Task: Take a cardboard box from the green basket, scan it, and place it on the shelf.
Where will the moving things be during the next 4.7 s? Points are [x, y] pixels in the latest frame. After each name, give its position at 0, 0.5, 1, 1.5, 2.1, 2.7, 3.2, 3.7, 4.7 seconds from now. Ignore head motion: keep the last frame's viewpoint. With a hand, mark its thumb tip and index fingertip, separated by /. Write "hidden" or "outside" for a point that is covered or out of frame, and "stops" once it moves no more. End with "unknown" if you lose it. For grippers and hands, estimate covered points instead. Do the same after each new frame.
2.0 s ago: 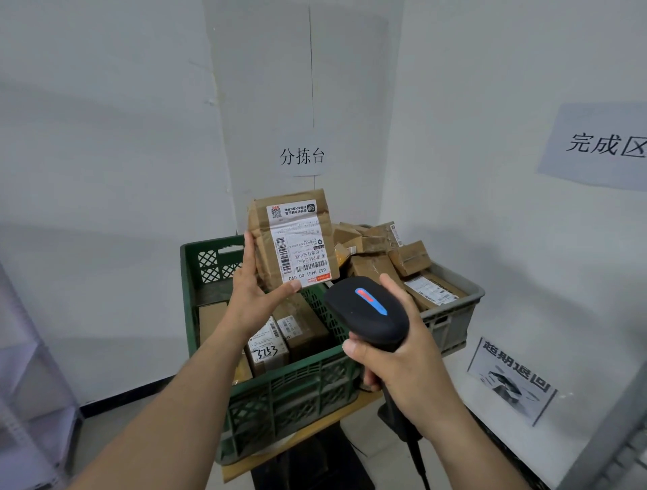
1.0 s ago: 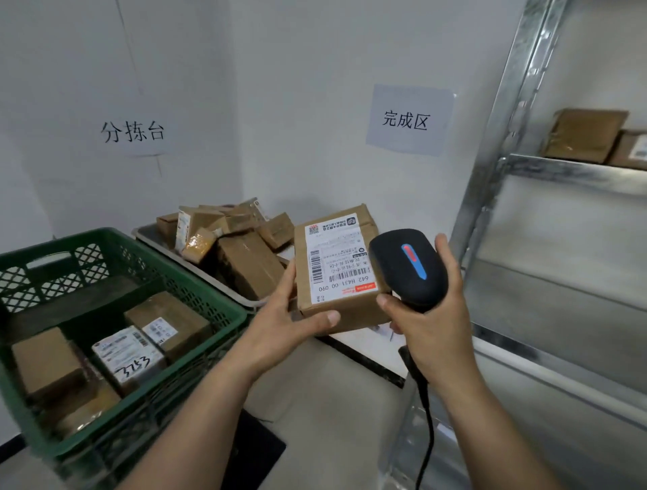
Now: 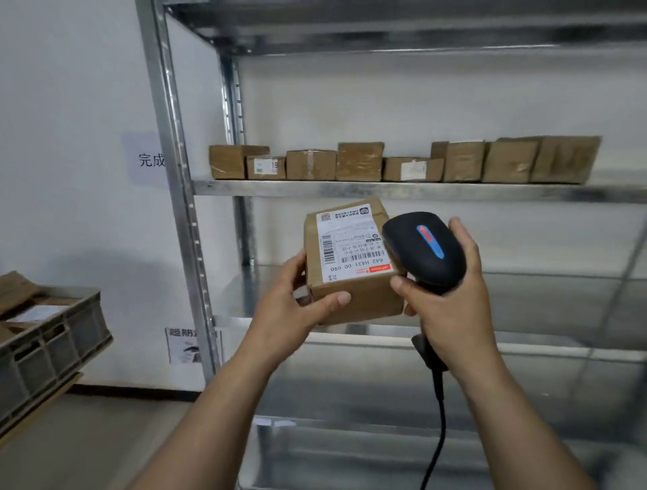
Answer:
black corded barcode scanner: [425, 253] [621, 237] outside outside outside outside outside outside [353, 286]
wide cardboard box with red-marked label: [353, 261] [550, 241] outside outside outside outside outside outside hidden
left hand: [348, 296]/[316, 241] [510, 264]/[478, 218] [618, 212]/[593, 176] outside outside/[638, 144] [613, 157]/[608, 141] [631, 151]/[627, 125] [632, 177]/[616, 151] [313, 319]/[269, 294]
right hand: [386, 282]/[446, 214] [561, 255]/outside outside outside outside [644, 146]/outside outside outside [339, 317]/[352, 250]

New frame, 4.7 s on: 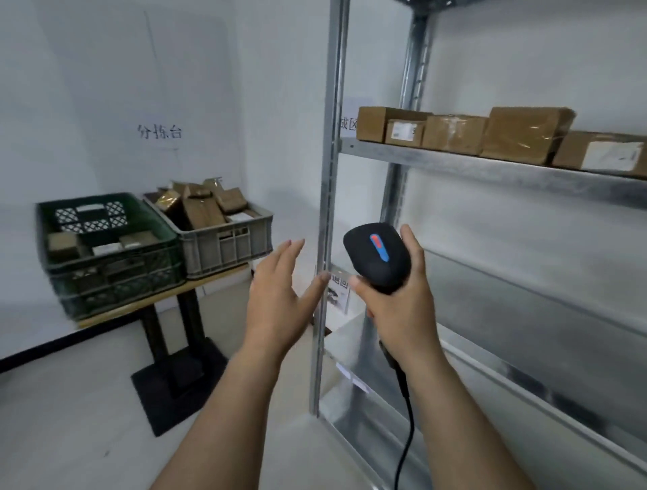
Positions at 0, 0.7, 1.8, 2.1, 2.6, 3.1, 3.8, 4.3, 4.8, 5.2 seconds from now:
black corded barcode scanner: [378, 259] [174, 223] [115, 192] [111, 197] [112, 195] [122, 186] [133, 165] [125, 170] stops
flat cardboard box with blue-marked label: [63, 245] [63, 245] [63, 245] [63, 245] [66, 249] [99, 206] [113, 179] [85, 161] stops
left hand: [325, 271]/[301, 234] [149, 249]/[110, 218] [90, 214]/[65, 202] [84, 223]/[62, 218] [81, 242]/[74, 230] [88, 197]/[64, 194] [114, 185]/[89, 160] [92, 172]/[59, 147] stops
right hand: [346, 279]/[397, 222] [153, 240]/[187, 194] [103, 203]/[123, 178] [99, 207]/[119, 184] [102, 204]/[118, 183] [110, 194]/[129, 173] [125, 174]/[140, 152] [116, 180]/[127, 156] stops

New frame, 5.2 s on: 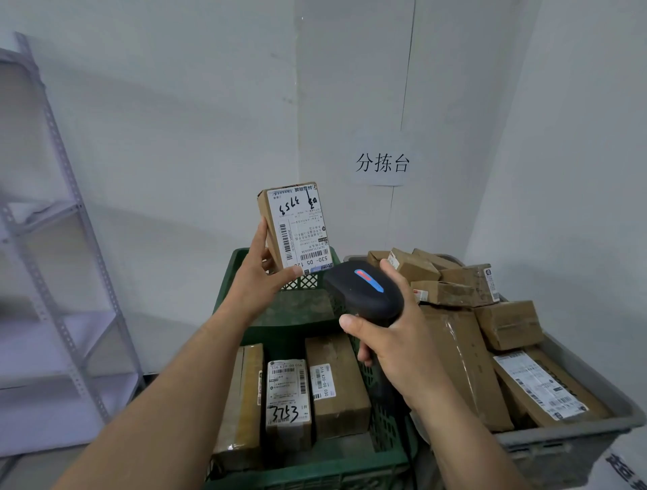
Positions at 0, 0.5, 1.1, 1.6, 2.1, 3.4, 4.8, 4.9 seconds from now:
black corded barcode scanner: [366, 293] [442, 271] [596, 341] outside hidden hidden hidden hidden
flat cardboard box with blue-marked label: [296, 229] [358, 239] [509, 302] outside hidden hidden hidden hidden
left hand: [301, 271]/[268, 215] [358, 278]/[328, 220] [535, 368]/[477, 286] outside unknown
right hand: [342, 321]/[374, 256] [406, 293]/[462, 235] [545, 364]/[633, 301] unknown

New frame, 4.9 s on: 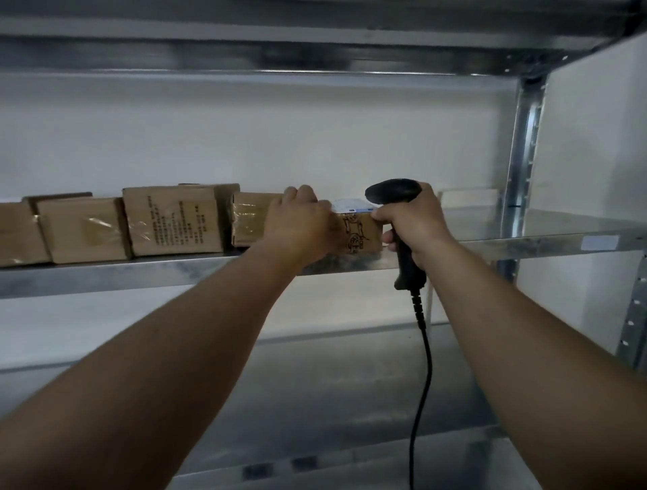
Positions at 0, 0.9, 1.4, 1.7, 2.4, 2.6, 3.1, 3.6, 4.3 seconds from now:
black corded barcode scanner: [397, 197] [370, 179] [233, 341] [85, 418] hidden hidden hidden hidden hidden
flat cardboard box with blue-marked label: [354, 228] [326, 226] [326, 226] hidden hidden hidden hidden hidden hidden
left hand: [341, 227]/[326, 207] [304, 206]/[297, 161] [157, 371]/[116, 332] outside unknown
right hand: [375, 213]/[388, 193] [348, 196]/[376, 160] [204, 374]/[247, 300] [44, 473]/[106, 364] unknown

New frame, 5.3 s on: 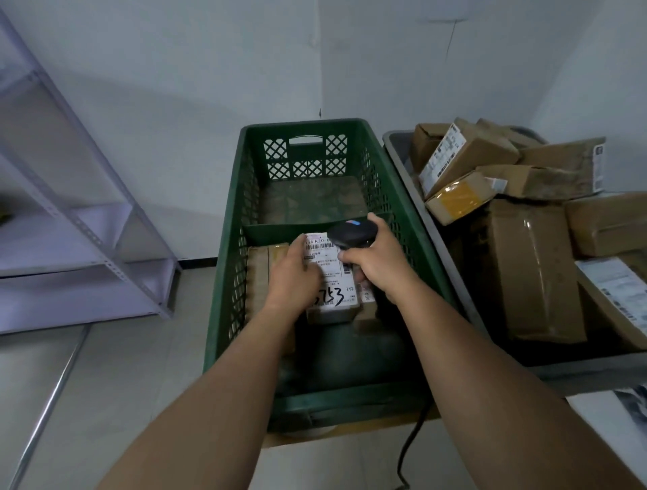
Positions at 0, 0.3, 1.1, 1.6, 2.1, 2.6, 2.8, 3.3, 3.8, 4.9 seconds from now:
black corded barcode scanner: [353, 234] [385, 208] [421, 179] [457, 129] [435, 191] [421, 190] [434, 180] [442, 203] [472, 203] outside
narrow taped cardboard box marked 3753: [330, 277] [359, 250] [380, 219] [397, 176] [344, 141] [332, 138] [340, 142] [367, 150] [376, 152] hidden
left hand: [312, 264]/[303, 233] [335, 247]/[334, 217] [371, 236]/[353, 203] [378, 204]/[333, 125] [343, 173]/[295, 94] [336, 172]/[289, 97] [338, 174]/[292, 101] [363, 181]/[320, 107] [368, 180]/[322, 102] outside
right hand: [340, 258]/[368, 212] [371, 232]/[402, 181] [398, 205]/[442, 148] [422, 167]/[477, 89] [387, 239]/[462, 113] [368, 235]/[440, 124] [383, 227]/[460, 107] [396, 250]/[462, 129] [413, 250]/[504, 130] outside

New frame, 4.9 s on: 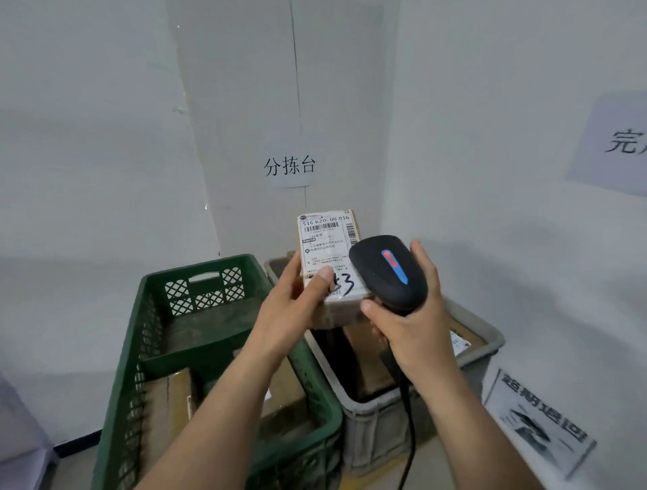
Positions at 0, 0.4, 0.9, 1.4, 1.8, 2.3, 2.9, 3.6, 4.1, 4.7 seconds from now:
black corded barcode scanner: [389, 275] [508, 374] hidden hidden hidden hidden hidden hidden hidden hidden
narrow taped cardboard box marked 3753: [332, 265] [413, 331] outside hidden hidden hidden hidden hidden hidden hidden
left hand: [335, 266]/[323, 244] [423, 390]/[380, 281] unknown
right hand: [356, 304]/[407, 238] [437, 396]/[557, 316] unknown

